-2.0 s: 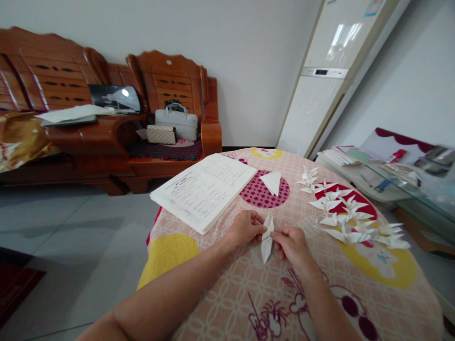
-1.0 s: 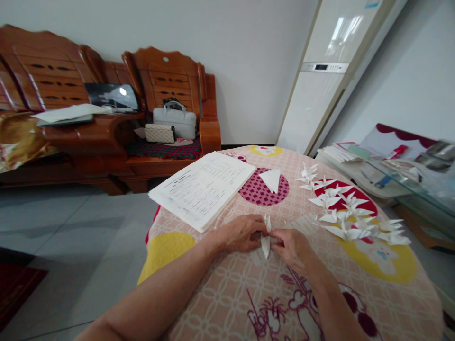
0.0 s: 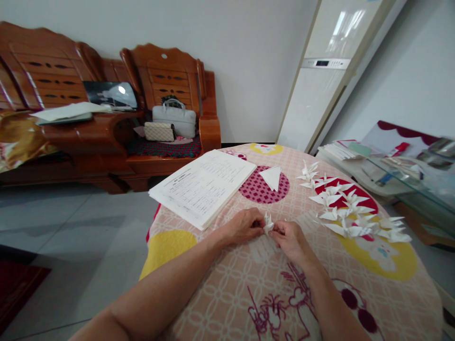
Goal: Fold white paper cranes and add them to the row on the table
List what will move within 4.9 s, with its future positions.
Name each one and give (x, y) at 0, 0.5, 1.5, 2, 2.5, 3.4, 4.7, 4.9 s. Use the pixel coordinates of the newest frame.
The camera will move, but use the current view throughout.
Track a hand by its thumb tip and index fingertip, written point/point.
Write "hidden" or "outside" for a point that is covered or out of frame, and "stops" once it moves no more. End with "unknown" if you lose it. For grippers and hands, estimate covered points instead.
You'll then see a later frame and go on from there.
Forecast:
white paper crane: (268, 224) (268, 223) (267, 221) (267, 222) (271, 217) (275, 213) (273, 212) (271, 211)
left hand: (262, 231)/(264, 230) (262, 228)/(261, 229) (260, 228)/(259, 230) (262, 230)/(261, 227) (269, 226)/(265, 226) (275, 222)/(270, 229) (271, 218)/(267, 222) (271, 216)/(265, 221)
right hand: (271, 232)/(273, 239) (270, 230)/(271, 236) (269, 230)/(272, 234) (269, 231)/(272, 234) (270, 228)/(273, 236) (275, 223)/(274, 234) (270, 222)/(272, 234) (274, 221)/(271, 230)

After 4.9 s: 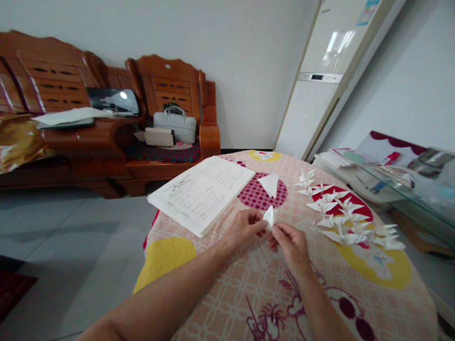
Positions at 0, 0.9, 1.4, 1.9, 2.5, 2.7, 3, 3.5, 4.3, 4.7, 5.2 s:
right hand: (273, 228)/(270, 237) (270, 229)/(271, 239) (274, 231)/(271, 233) (275, 229)/(272, 230) (274, 230)/(270, 225) (274, 230)/(270, 226) (272, 228)/(271, 225) (270, 229)/(266, 228) (271, 227)/(270, 232) (271, 229)/(271, 241) (272, 228)/(273, 242)

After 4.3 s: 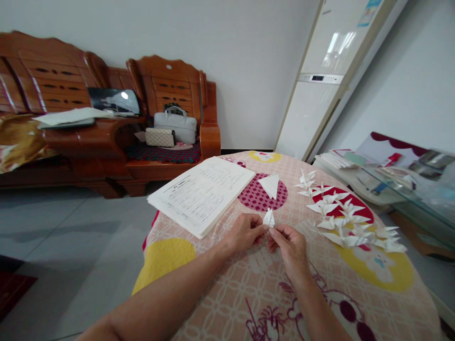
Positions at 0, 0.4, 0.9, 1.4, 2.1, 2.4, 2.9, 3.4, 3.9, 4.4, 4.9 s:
left hand: (270, 227)/(263, 236) (271, 227)/(262, 236) (274, 229)/(266, 237) (273, 228)/(268, 236) (274, 229)/(265, 233) (272, 226)/(267, 229) (268, 228)/(267, 232) (271, 228)/(268, 223) (273, 229)/(270, 222) (269, 218)/(269, 227) (266, 221)/(267, 227)
right hand: (271, 228)/(270, 234) (271, 230)/(271, 243) (273, 230)/(273, 244) (274, 229)/(273, 243) (273, 232)/(276, 247) (273, 231)/(272, 241) (273, 232)/(271, 234) (277, 230)/(275, 235) (270, 230)/(271, 225) stops

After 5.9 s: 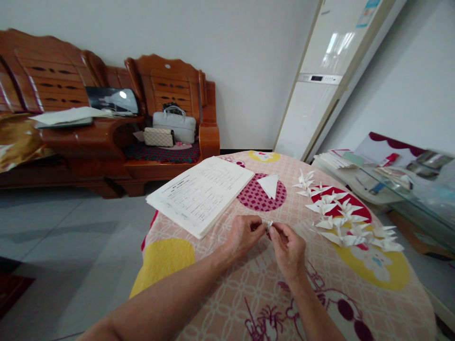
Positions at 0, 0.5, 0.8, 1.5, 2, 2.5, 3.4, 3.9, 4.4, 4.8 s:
left hand: (264, 226)/(256, 237) (268, 223)/(264, 235) (270, 223)/(267, 234) (269, 222)/(269, 229) (272, 223)/(268, 229) (268, 219)/(265, 227) (271, 223)/(269, 229) (270, 232)/(269, 233) (271, 231)/(268, 232) (271, 222)/(268, 224)
right hand: (272, 229)/(270, 227) (276, 227)/(272, 230) (277, 225)/(273, 224) (274, 225)/(270, 229) (275, 224)/(272, 226) (277, 225)/(271, 225) (278, 222)/(274, 231) (271, 227)/(273, 237) (273, 226)/(274, 236) (276, 225)/(273, 228)

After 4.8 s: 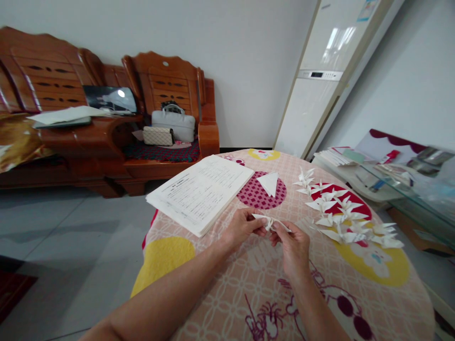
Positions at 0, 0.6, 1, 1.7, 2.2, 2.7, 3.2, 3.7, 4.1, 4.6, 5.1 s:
white paper crane: (269, 223) (269, 224) (270, 226) (269, 224) (271, 227) (273, 225) (274, 222) (272, 221) (270, 228) (268, 232) (270, 224)
right hand: (276, 222)/(273, 226) (277, 223)/(273, 228) (277, 223)/(274, 229) (279, 223)/(277, 231) (279, 223)/(276, 226) (282, 224)/(281, 226) (280, 222)/(280, 226) (278, 222)/(279, 228) (276, 226)/(275, 233) (272, 230)/(274, 236) (278, 224)/(276, 231)

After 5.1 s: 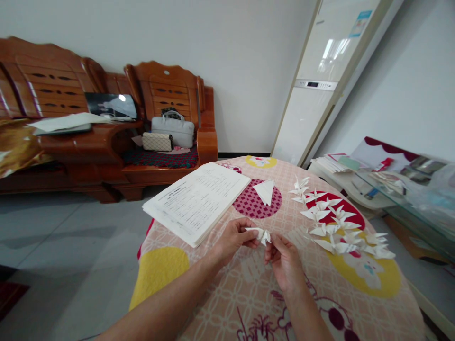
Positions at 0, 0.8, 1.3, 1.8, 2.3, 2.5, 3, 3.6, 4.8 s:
white paper crane: (264, 236) (264, 238) (265, 237) (265, 236) (265, 235) (264, 235) (264, 239) (263, 243) (257, 262)
left hand: (262, 231)/(256, 234) (262, 235)/(258, 243) (263, 234)/(259, 242) (264, 234)/(258, 243) (264, 234)/(259, 241) (263, 234)/(259, 242) (263, 236)/(255, 244) (261, 242)/(254, 247) (258, 260)/(253, 263)
right hand: (271, 235)/(270, 242) (268, 237)/(264, 249) (270, 237)/(269, 248) (270, 237)/(269, 247) (270, 236)/(269, 248) (270, 236)/(271, 249) (269, 237)/(271, 248) (267, 242)/(270, 252) (262, 259)/(267, 267)

